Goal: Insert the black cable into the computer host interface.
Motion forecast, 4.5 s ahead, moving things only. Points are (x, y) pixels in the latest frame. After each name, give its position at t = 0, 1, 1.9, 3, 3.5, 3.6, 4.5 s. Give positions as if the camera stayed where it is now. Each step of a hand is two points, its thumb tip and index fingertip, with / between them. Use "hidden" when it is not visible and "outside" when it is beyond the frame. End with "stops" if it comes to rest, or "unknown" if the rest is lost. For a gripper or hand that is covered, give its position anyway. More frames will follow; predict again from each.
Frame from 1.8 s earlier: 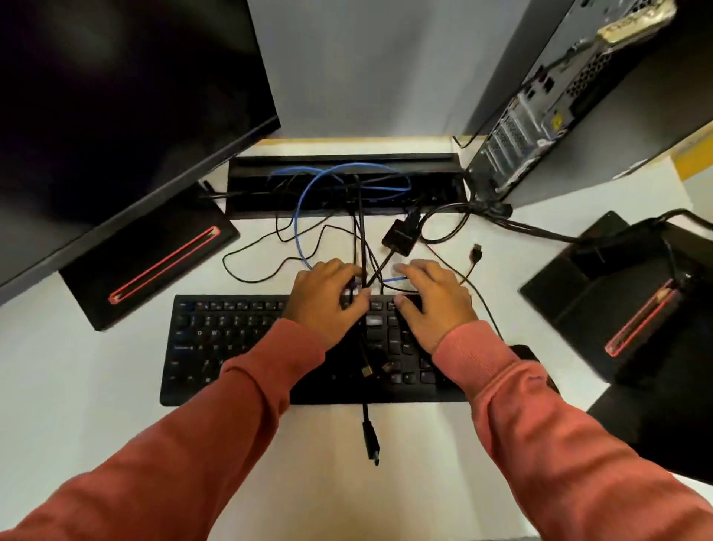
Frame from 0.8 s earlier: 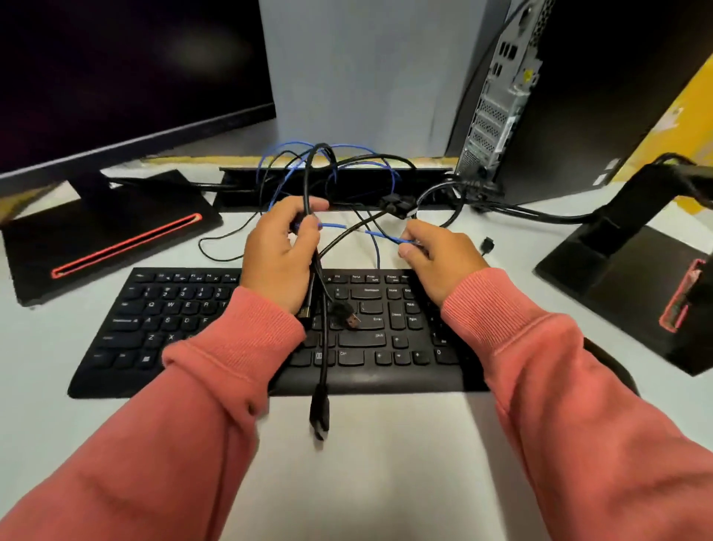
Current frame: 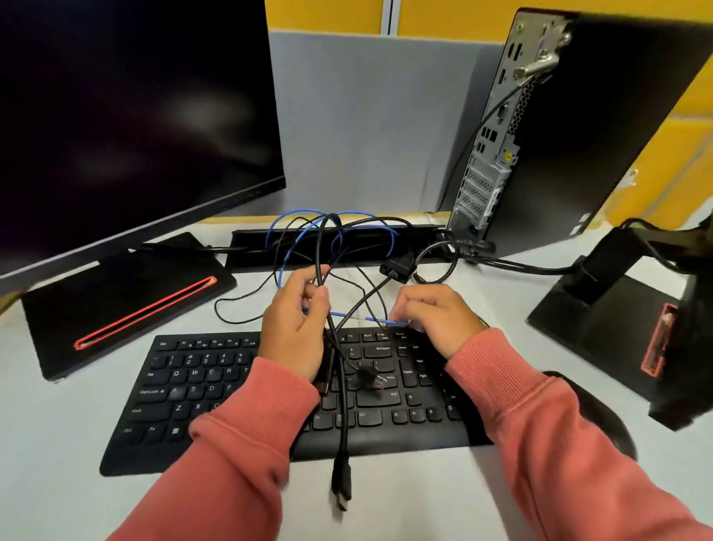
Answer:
black display adapter cable: (397, 269) (382, 246) (415, 230) (407, 165) (433, 190) (434, 191) (476, 180)
blue Ethernet cable: (362, 319) (382, 232) stops
thick black HDMI cable: (331, 323) (327, 385) (317, 343) hidden hidden hidden hidden
thin black USB cable: (363, 374) hidden (323, 389) hidden hidden hidden hidden
left hand: (321, 287)/(331, 269) (344, 269)/(345, 254) (396, 224)/(387, 228) (416, 171)/(420, 200) (425, 193)/(445, 197) (425, 194)/(450, 189) (441, 168)/(454, 143)
right hand: (398, 311)/(395, 324) (402, 293)/(412, 251) (383, 284)/(372, 277) (453, 276)/(445, 274) (457, 237)/(456, 213) (455, 218)/(459, 190) (542, 165)/(539, 156)

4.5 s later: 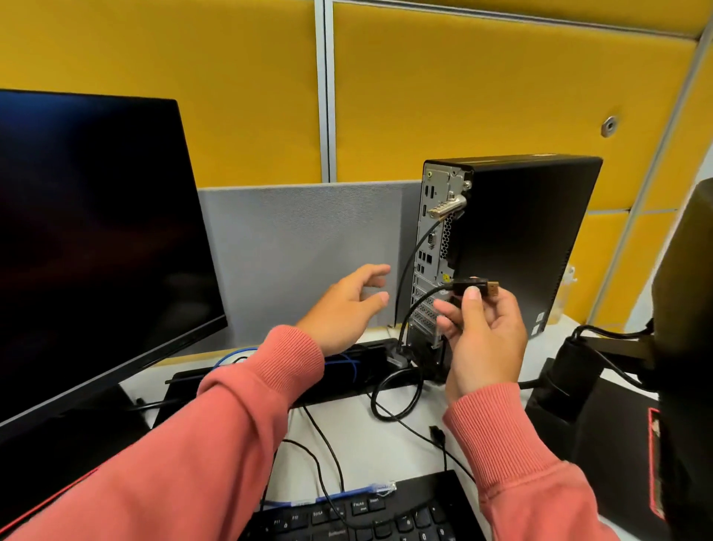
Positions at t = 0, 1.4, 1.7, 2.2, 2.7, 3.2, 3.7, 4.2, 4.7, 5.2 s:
black display adapter cable: (421, 301) (380, 332) (381, 331) (378, 332) (377, 325) (385, 318) (382, 328) (372, 318) (380, 324) (377, 321)
left hand: (383, 296)/(392, 269) (370, 237)/(388, 233) (373, 234)/(391, 229) (374, 228)/(392, 215) (384, 215)/(399, 220) (402, 228)/(410, 215) (400, 219)/(406, 217) (407, 209)/(409, 214) (413, 215)/(395, 219) (395, 228)/(397, 223)
right hand: (476, 291)/(471, 283) (488, 182)/(479, 157) (478, 186)/(475, 161) (476, 190)/(477, 162) (476, 187)/(474, 162) (474, 187)/(475, 160) (473, 190)/(474, 161) (470, 192)/(475, 160) stops

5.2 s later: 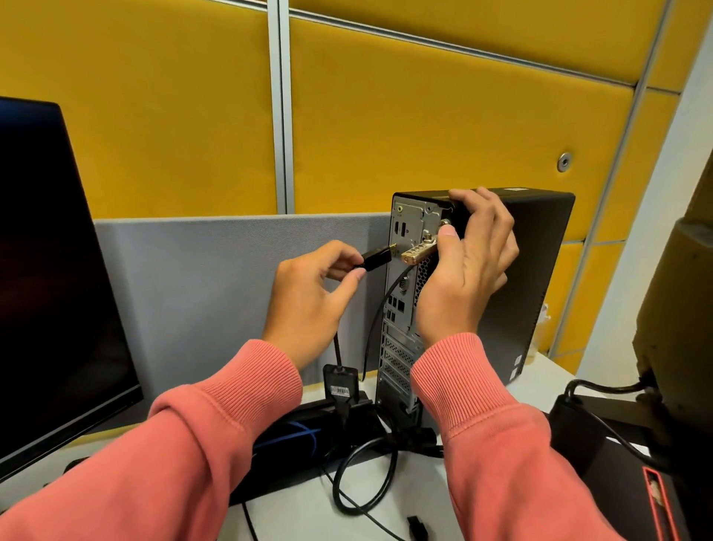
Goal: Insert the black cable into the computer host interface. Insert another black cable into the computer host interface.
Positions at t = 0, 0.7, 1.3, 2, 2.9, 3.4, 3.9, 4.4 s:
black power cable: (360, 448) (360, 448) (360, 448) (360, 448) (360, 448) (360, 448) (351, 448) (346, 421)
left hand: (361, 271)/(363, 265) (366, 257)/(370, 255) (368, 308)/(373, 246) outside/(349, 506) (312, 521)/(318, 508) (336, 506)/(335, 436) (320, 470)/(326, 465) (317, 469)/(321, 427)
right hand: (447, 232)/(454, 196) (443, 233)/(450, 196) (442, 226)/(448, 193) outside (400, 517)/(406, 486) (368, 485)/(377, 427) (378, 480)/(400, 433) (361, 503)/(368, 437)

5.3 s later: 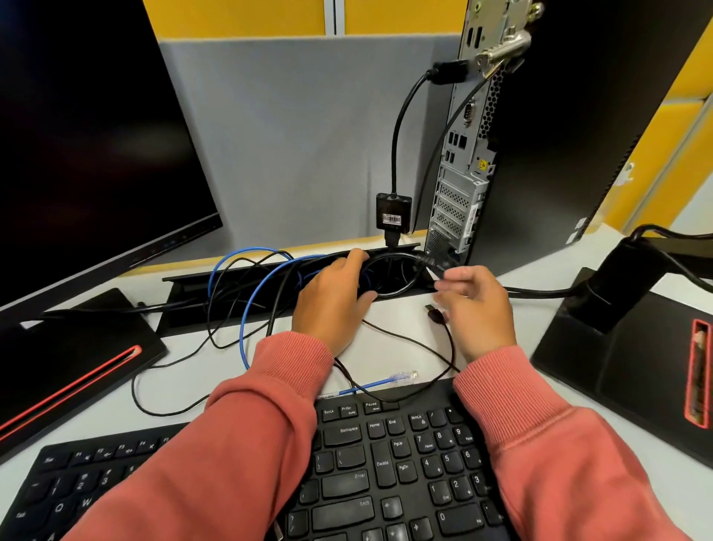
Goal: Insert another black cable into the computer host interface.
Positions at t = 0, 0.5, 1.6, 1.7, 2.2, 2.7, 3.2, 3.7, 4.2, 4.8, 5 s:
black power cable: (399, 255) (443, 271) (425, 259) (425, 256) (427, 252) (427, 252) (434, 251) (429, 253) (432, 253) (431, 256) (432, 259)
left hand: (373, 285)/(362, 254) (418, 278)/(436, 249) (417, 263)/(427, 258) (417, 260)/(423, 253) (430, 257)/(432, 246) (427, 257)/(433, 241) (436, 258)/(439, 244) (426, 258)/(425, 266) stops
right hand: (441, 296)/(443, 276) (439, 293)/(456, 266) (459, 290)/(462, 265) (478, 280)/(479, 256) (513, 74)/(560, 4) (525, 45)/outside (517, 26)/outside (517, 24)/outside stops

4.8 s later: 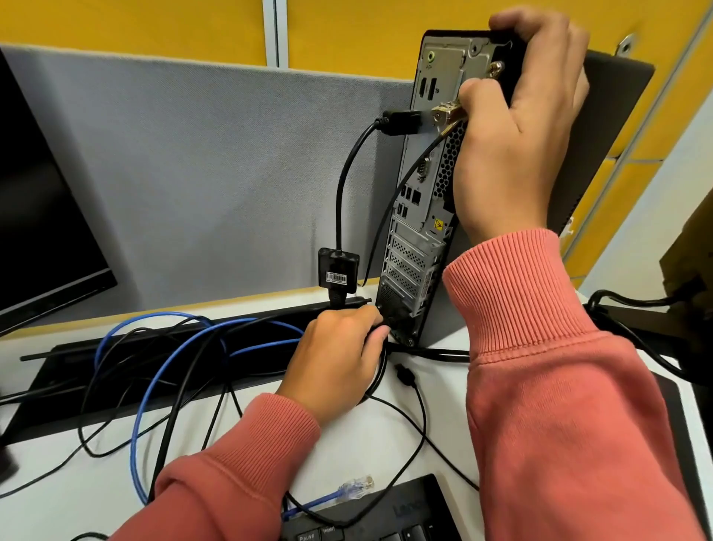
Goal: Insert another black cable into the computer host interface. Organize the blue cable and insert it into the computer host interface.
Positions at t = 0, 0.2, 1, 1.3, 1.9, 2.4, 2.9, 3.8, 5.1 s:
black power cable: (383, 338) (384, 340) (386, 346) (354, 377) stops
blue Ethernet cable: (173, 357) (173, 357) (173, 357) (173, 357) (173, 357) (173, 357) (173, 357) (200, 352) (164, 386)
thick black HDMI cable: (173, 418) (173, 418) (173, 418) (173, 418) (173, 418) (173, 418) hidden hidden outside
left hand: (384, 323)/(377, 335) (382, 324)/(378, 335) (381, 325)/(379, 327) (377, 356)/(381, 308) (293, 445)/(313, 391) (279, 443)/(297, 395) (200, 415)/(204, 355) (184, 412)/(206, 377) (105, 394)/(136, 350)
right hand: (473, 86)/(493, 36) (474, 85)/(493, 38) (478, 87)/(494, 32) (478, 85)/(498, 19) (371, 411)/(364, 363) (383, 437)/(376, 405) (401, 357)/(395, 370) (416, 410)/(398, 379) (381, 354)/(360, 381)

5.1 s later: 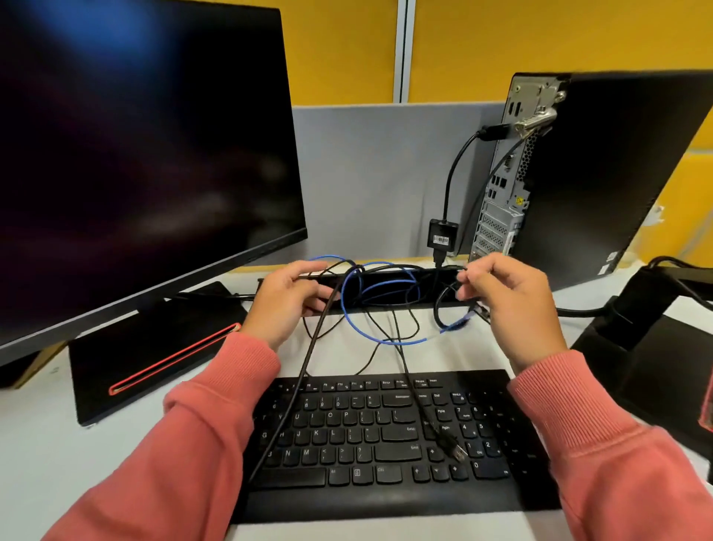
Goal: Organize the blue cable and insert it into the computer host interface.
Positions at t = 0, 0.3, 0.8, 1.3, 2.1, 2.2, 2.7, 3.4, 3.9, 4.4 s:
blue Ethernet cable: (345, 284) (348, 316) (371, 174) (416, 156) (398, 168) (392, 175) (347, 228) (359, 255) (365, 270) (348, 273)
thick black HDMI cable: (303, 368) (325, 361) stops
left hand: (315, 287)/(329, 267) (342, 301)/(347, 302) (318, 180)/(338, 185) (362, 139)/(370, 149) (370, 168)/(383, 154) (360, 177)/(370, 158) (283, 253)/(304, 256) (350, 268)/(357, 267) (377, 259)/(368, 269) (352, 271)/(362, 267)
right hand: (473, 271)/(460, 282) (437, 308)/(430, 335) (437, 307)/(432, 309) (422, 280)/(414, 273) (408, 254)/(408, 257) (412, 258)/(408, 255) (405, 278)/(389, 244) (376, 238)/(382, 271) (386, 263)/(384, 269) (385, 270)/(382, 283)

